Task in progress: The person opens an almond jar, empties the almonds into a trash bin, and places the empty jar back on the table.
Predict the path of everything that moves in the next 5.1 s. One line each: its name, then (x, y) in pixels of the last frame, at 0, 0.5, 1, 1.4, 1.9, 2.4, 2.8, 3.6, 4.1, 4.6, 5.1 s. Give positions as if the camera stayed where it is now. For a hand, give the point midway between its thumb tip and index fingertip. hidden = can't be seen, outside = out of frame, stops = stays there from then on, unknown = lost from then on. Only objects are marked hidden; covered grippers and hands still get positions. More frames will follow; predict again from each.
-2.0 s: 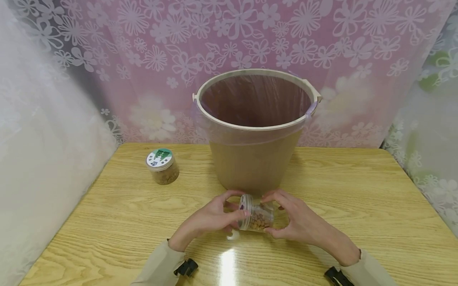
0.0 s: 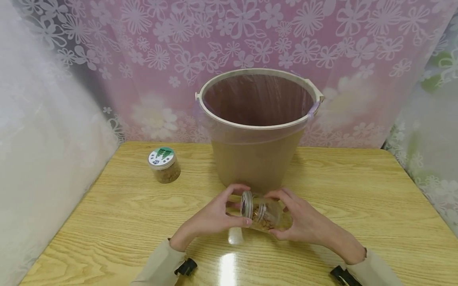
clear plastic jar: (266, 213) (267, 212) (270, 213) (275, 213) (280, 212) (284, 212) (287, 212) (297, 210) (316, 192) (342, 169) (360, 149)
round jar lid: (246, 207) (242, 209) (238, 210) (238, 214) (232, 216) stops
almonds: (263, 218) (262, 216) (266, 214) (270, 213) (275, 212) (279, 211) (281, 211) (291, 207) (308, 188) (331, 171) (349, 153)
left hand: (255, 204) (249, 206) (247, 208) (247, 214) (239, 218) (235, 216) (231, 203) (214, 174) (218, 167) (228, 153) (236, 141)
right hand: (272, 214) (274, 212) (279, 213) (284, 211) (289, 210) (292, 210) (293, 210) (303, 208) (324, 193) (354, 173) (371, 154)

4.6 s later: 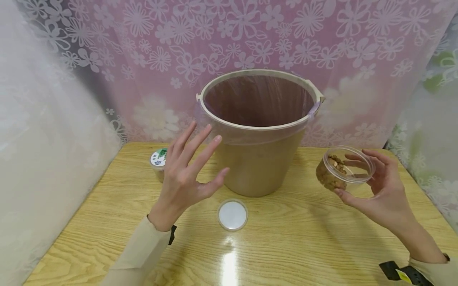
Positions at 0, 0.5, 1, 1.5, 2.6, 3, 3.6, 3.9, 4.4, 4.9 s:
clear plastic jar: (343, 169) (361, 149) (375, 127) (373, 104) (327, 74) (312, 74) (307, 75) stops
almonds: (332, 172) (349, 153) (361, 133) (363, 109) (322, 77) (304, 87) (302, 85) (301, 87) (298, 94) (297, 95)
left hand: (229, 153) (237, 142) (251, 136) (260, 139) (264, 144) stops
right hand: (355, 173) (372, 154) (389, 132) (383, 106) (336, 82) (318, 86) (313, 83) stops

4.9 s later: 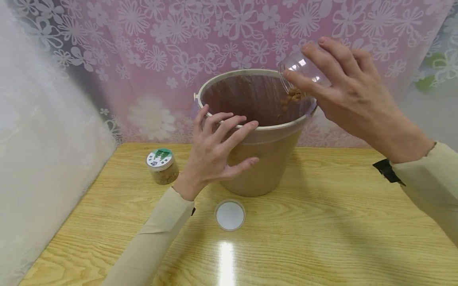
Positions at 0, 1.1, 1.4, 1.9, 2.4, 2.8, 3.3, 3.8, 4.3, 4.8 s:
clear plastic jar: (304, 73) (301, 77) (296, 90) (295, 89) (302, 83) (318, 81) (331, 84) (344, 89) (351, 103) (357, 119)
left hand: (262, 143) (262, 143) (261, 142) (261, 142) (260, 141) (251, 144) (243, 151) (236, 158) (232, 166) (228, 173)
right hand: (307, 83) (311, 86) (310, 90) (305, 90) (312, 89) (324, 86) (338, 89) (357, 96) (365, 111) (372, 126)

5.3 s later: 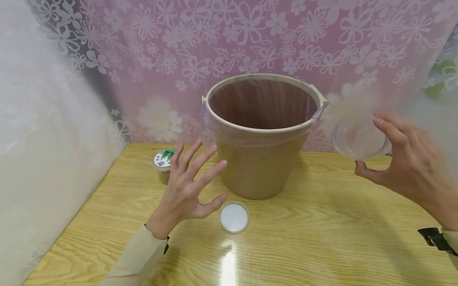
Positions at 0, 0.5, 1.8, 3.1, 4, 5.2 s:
clear plastic jar: (361, 137) (357, 149) (330, 184) (292, 207) (275, 208) (271, 210)
left hand: (230, 179) (232, 184) (231, 194) (222, 193) (197, 172) (186, 155)
right hand: (372, 144) (368, 154) (338, 186) (300, 207) (285, 208) (278, 208)

